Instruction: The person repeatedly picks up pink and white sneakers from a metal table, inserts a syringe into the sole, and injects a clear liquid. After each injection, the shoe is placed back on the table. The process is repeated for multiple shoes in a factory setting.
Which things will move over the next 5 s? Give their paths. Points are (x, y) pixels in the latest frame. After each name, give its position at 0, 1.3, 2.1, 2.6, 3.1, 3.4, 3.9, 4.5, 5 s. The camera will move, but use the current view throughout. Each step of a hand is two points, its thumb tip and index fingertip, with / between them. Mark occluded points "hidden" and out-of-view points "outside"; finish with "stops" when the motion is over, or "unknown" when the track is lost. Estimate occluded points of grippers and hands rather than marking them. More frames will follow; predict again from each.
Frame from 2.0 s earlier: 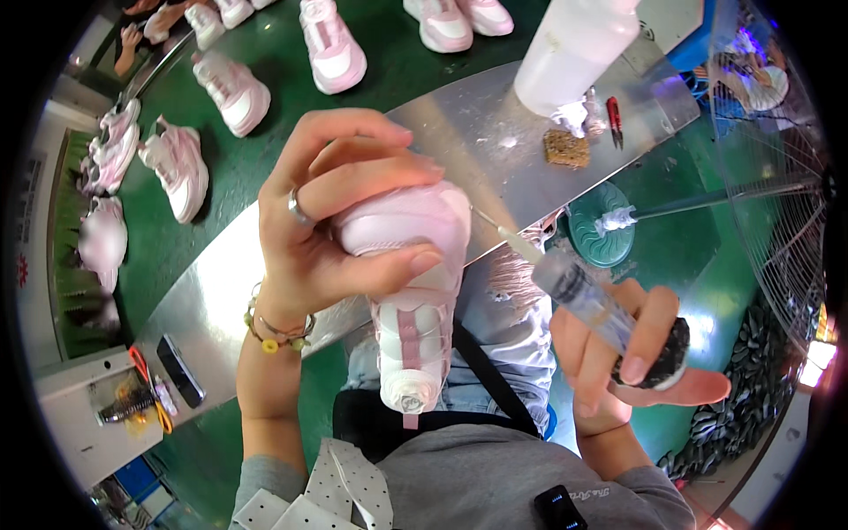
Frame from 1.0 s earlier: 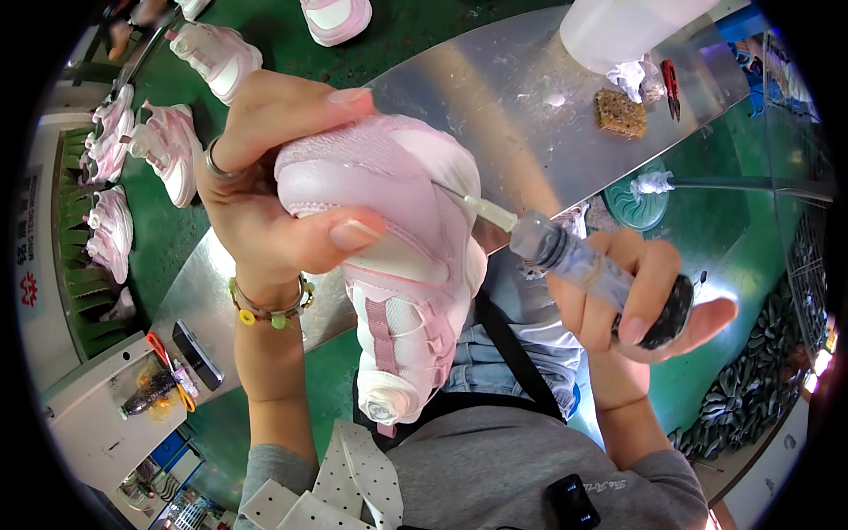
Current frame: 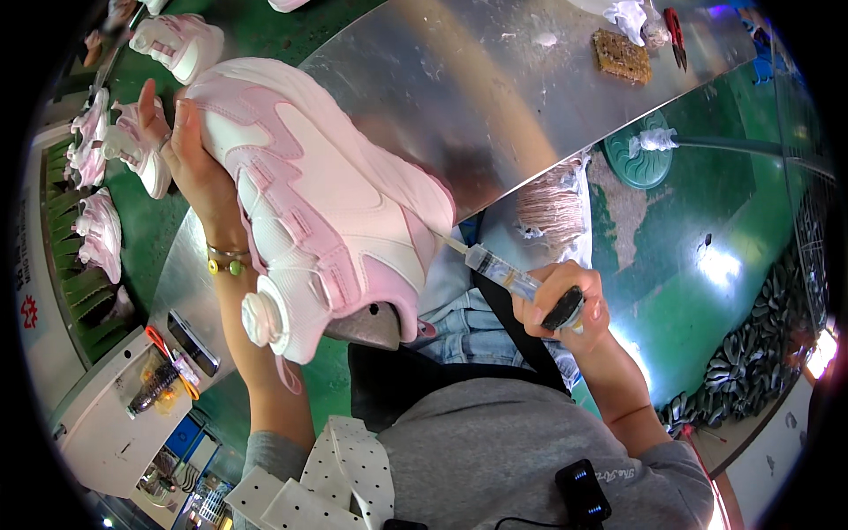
pink and white sneaker: (318, 205) (435, 261) (473, 285) (418, 269) (421, 280) (443, 257) (476, 243) (425, 168) (160, 270)
clear syringe with black grip: (514, 281) (545, 233) (555, 324) (524, 264) (594, 351) (636, 362) (656, 351) (613, 346) (514, 184)
left hand: (190, 102)/(176, 84) (482, 327)/(472, 269) (523, 315)/(525, 258) (464, 383)/(479, 317) (475, 375)/(488, 298) (509, 337)/(521, 276) (557, 270)/(556, 195) (544, 188)/(557, 168) (200, 292)/(209, 282)
right hand: (601, 305)/(537, 318) (668, 205)/(579, 257) (717, 392)/(571, 356) (643, 236)/(547, 288) (696, 350)/(602, 376) (718, 386)/(641, 400) (704, 471)/(646, 386) (547, 454)/(588, 382) (511, 257)/(529, 217)

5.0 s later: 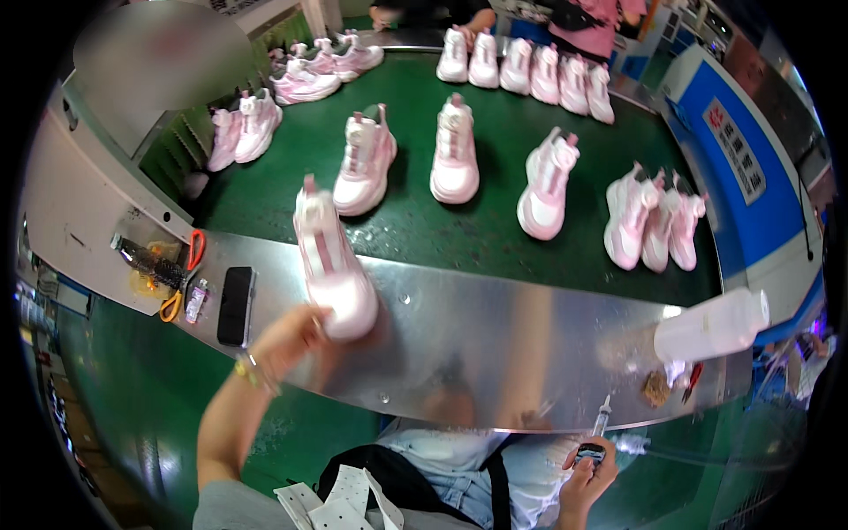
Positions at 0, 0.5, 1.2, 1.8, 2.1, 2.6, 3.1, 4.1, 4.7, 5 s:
pink and white sneaker: (333, 262) (271, 127) stops
pink and white sneaker: (364, 162) (364, 162) (466, 362) (515, 374) (605, 421) (624, 431) (637, 399) (532, 352) (471, 353) (489, 405)
clear syringe with black grip: (599, 428) (593, 396) (621, 399) (630, 410) (666, 467) (650, 470) (651, 437) (572, 454) (574, 430) (574, 439)
left hand: (323, 307)/(331, 307) (309, 136)/(294, 136) (431, 381)/(445, 336) (503, 307)/(491, 267) (605, 391)/(624, 343) (621, 430)/(655, 378) (617, 399)/(650, 358) (554, 252)/(540, 223) (415, 309)/(403, 288) (442, 447)/(442, 418)
right hand: (588, 455)/(586, 446) (578, 416)/(579, 411) (611, 397)/(614, 395) (619, 422)/(622, 412) (681, 509)/(660, 481) (703, 520)/(656, 503) (698, 475)/(658, 467) (601, 474)/(562, 475) (585, 448)/(562, 446) (601, 453)/(566, 454)

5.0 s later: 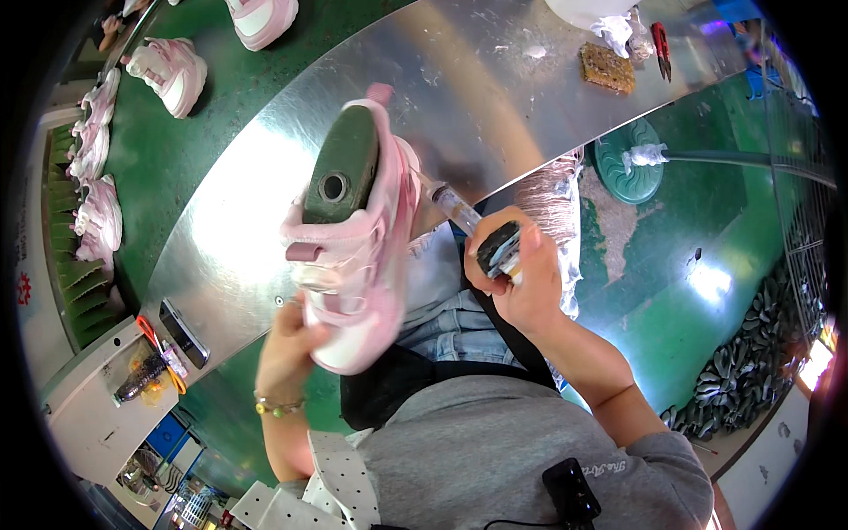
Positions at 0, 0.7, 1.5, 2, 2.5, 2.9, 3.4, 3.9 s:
pink and white sneaker: (355, 238) (455, 284) (386, 254) (402, 217) (401, 174) (371, 128) (366, 178) (364, 174)
clear syringe with black grip: (468, 220) (522, 305) (496, 269) (600, 335) (596, 315) (555, 317) (600, 321) (587, 310)
left hand: (327, 330)/(330, 286) (491, 288)/(475, 228) (434, 361)/(450, 278) (474, 292)/(487, 240) (504, 198)/(502, 147) (460, 136)/(485, 117) (459, 226)/(473, 166) (458, 219)/(471, 146)
right hand: (534, 220)/(479, 249) (685, 305)/(544, 336) (606, 256)/(519, 300) (701, 361)/(609, 366) (592, 453)/(582, 350) (508, 456)/(540, 360) (683, 522)/(601, 384) (689, 501)/(585, 372)

